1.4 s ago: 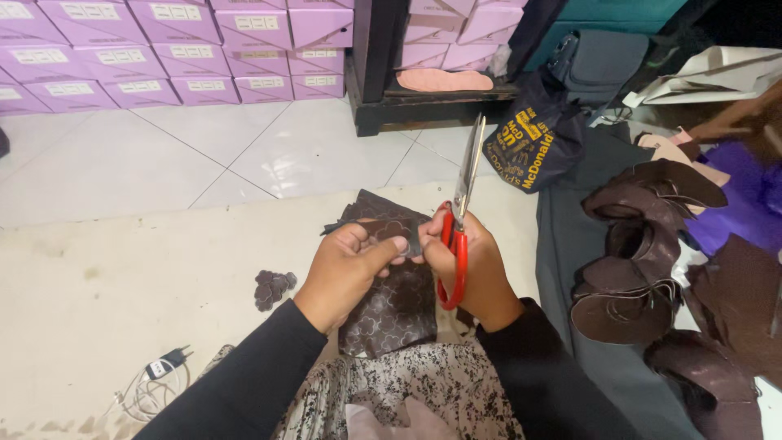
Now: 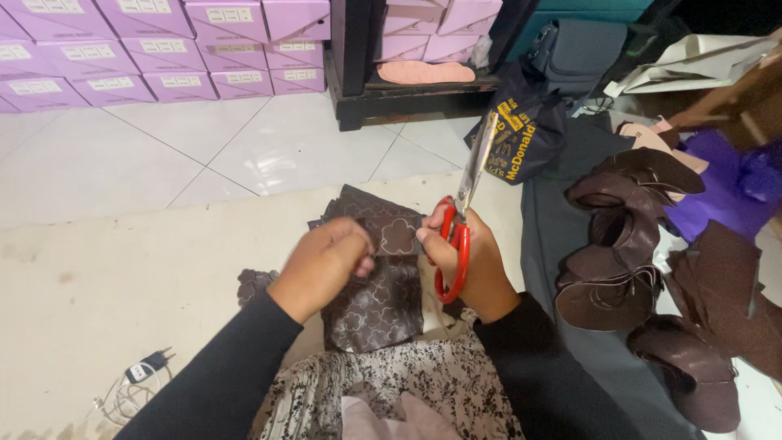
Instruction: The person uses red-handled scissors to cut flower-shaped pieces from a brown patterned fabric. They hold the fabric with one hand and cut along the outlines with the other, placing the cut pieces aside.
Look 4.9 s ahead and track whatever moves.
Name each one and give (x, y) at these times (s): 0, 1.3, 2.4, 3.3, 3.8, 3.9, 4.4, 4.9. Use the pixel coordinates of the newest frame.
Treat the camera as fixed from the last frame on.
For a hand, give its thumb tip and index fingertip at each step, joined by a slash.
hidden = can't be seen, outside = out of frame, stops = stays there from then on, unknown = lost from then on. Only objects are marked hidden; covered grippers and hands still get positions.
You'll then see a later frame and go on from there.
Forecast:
red-handled scissors: (461, 216) (396, 258) (393, 252) (395, 252) (396, 254) (396, 257) (398, 263) (403, 266)
small brown fabric piece with flower outline: (396, 236) (365, 224) (355, 215) (352, 216) (348, 214) (346, 215) (339, 219) (339, 226)
left hand: (362, 238)/(369, 248) (359, 207)/(360, 214) (348, 200)/(355, 209) (363, 212)/(368, 215) (357, 212)/(362, 215) (355, 215)/(361, 218) (352, 221)/(356, 224) (352, 229)/(355, 236)
right hand: (423, 236)/(435, 227) (372, 273)/(389, 283) (380, 256)/(392, 284) (382, 257)/(391, 282) (382, 261)/(393, 285) (383, 263)/(394, 287) (383, 273)/(406, 294) (389, 278)/(413, 300)

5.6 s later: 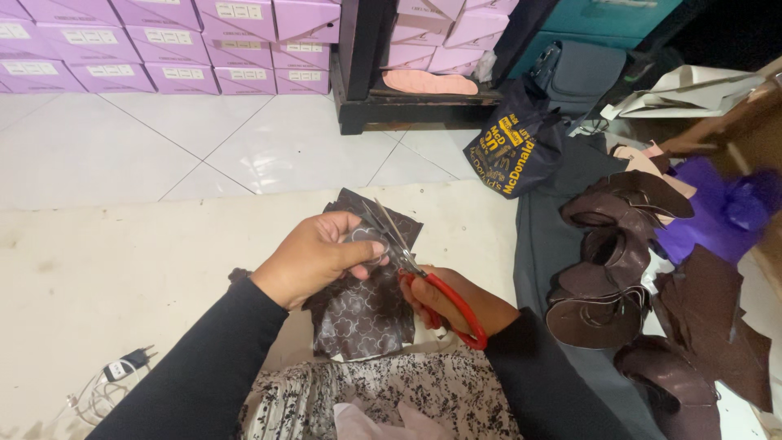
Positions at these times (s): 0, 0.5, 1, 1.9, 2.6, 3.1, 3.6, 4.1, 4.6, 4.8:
small brown fabric piece with flower outline: (365, 241) (370, 251) (371, 255) (374, 255) (377, 252) (377, 251) (380, 251) (376, 249) stops
left hand: (378, 245)/(383, 243) (371, 227)/(380, 248) (371, 237)/(377, 255) (375, 243)/(382, 252) (377, 236)/(381, 246) (378, 234)/(380, 246) (378, 233)/(383, 242) (375, 231)/(381, 240) (377, 236)/(384, 239) (374, 240)/(381, 247)
right hand: (413, 277)/(418, 306) (408, 285)/(413, 305) (401, 300)/(413, 309) (404, 288)/(417, 310) (396, 294)/(407, 300) (393, 295)/(406, 299) (395, 299)/(407, 299) (390, 283)/(405, 300) (400, 286)/(409, 299) (398, 297)/(415, 302)

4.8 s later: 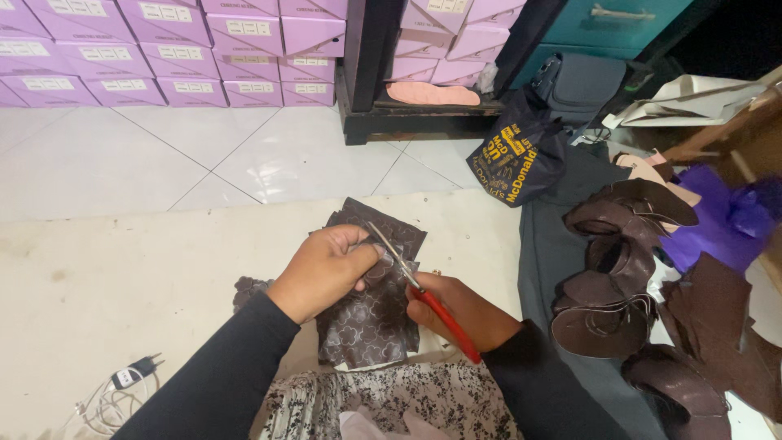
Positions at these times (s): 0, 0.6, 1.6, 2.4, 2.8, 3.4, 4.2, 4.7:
red-handled scissors: (419, 288) (419, 285) (419, 272) (412, 273) (413, 274) (416, 279) stops
small brown fabric piece with flower outline: (378, 258) (374, 258) (380, 230) (370, 233) stops
left hand: (379, 250)/(387, 257) (379, 256)/(382, 259) (373, 221)/(376, 224) (384, 232)/(379, 228) (381, 231)/(376, 227) (372, 233)/(364, 233) (378, 240)/(376, 232) (377, 238)/(372, 225)
right hand: (403, 306)/(420, 311) (404, 303)/(422, 311) (405, 281)/(418, 295) (398, 285)/(407, 299) (403, 281)/(412, 304) (402, 287)/(418, 306) stops

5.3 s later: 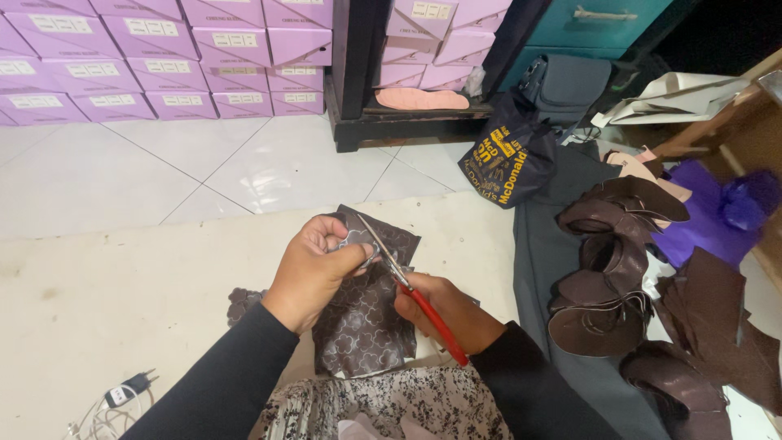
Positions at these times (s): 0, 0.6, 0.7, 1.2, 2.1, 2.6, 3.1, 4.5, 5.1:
left hand: (365, 246)/(350, 232) (372, 245)/(365, 237) (372, 249)/(369, 240) (368, 247)/(362, 239) (372, 251)/(365, 242) (369, 251)/(360, 243) (369, 253)/(359, 243) (376, 249)/(367, 243) (374, 253)/(367, 246)

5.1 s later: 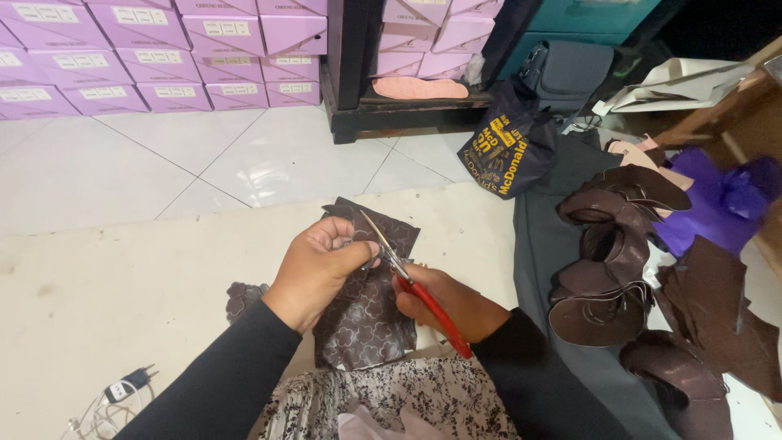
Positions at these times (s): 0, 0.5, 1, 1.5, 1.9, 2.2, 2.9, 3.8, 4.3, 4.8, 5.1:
small brown fabric piece with flower outline: (364, 247) (362, 243) (359, 245) (364, 241) (366, 240) (366, 243) (361, 234) (359, 232) (356, 233) (358, 249) (356, 250)
right hand: (393, 299)/(406, 303) (397, 297)/(405, 300) (386, 303)/(406, 302) (392, 302)/(397, 303) (399, 292)/(398, 301) (392, 294)/(396, 301) (388, 287)/(403, 296) (391, 280)/(404, 299) (391, 281)/(409, 301) (389, 291)/(406, 307) (390, 289)/(410, 309)

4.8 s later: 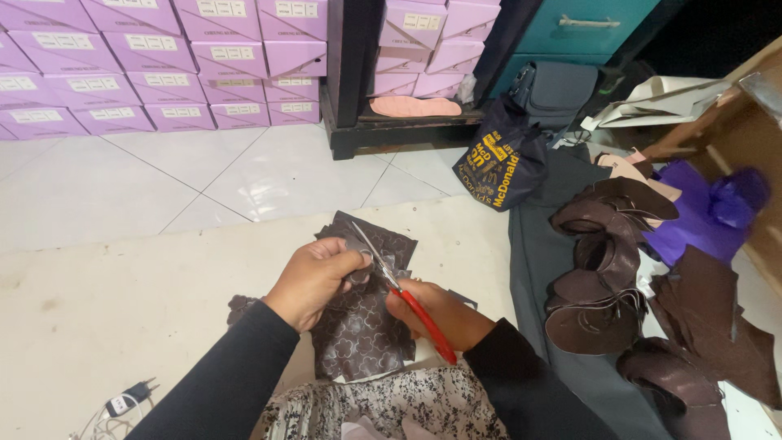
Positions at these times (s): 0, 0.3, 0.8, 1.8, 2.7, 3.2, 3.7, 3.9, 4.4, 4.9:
small brown fabric piece with flower outline: (358, 260) (356, 262) (353, 264) (352, 234) (358, 238) (356, 238) (355, 239) (355, 239) (362, 236) (359, 233)
left hand: (363, 256)/(364, 261) (362, 258)/(363, 262) (361, 259)/(360, 263) (360, 235)/(368, 237) (365, 237)/(374, 243) stops
right hand: (388, 300)/(404, 316) (388, 297)/(408, 318) (388, 301)/(411, 319) (379, 287)/(389, 305) (386, 280)/(392, 302) (388, 284)/(401, 305) stops

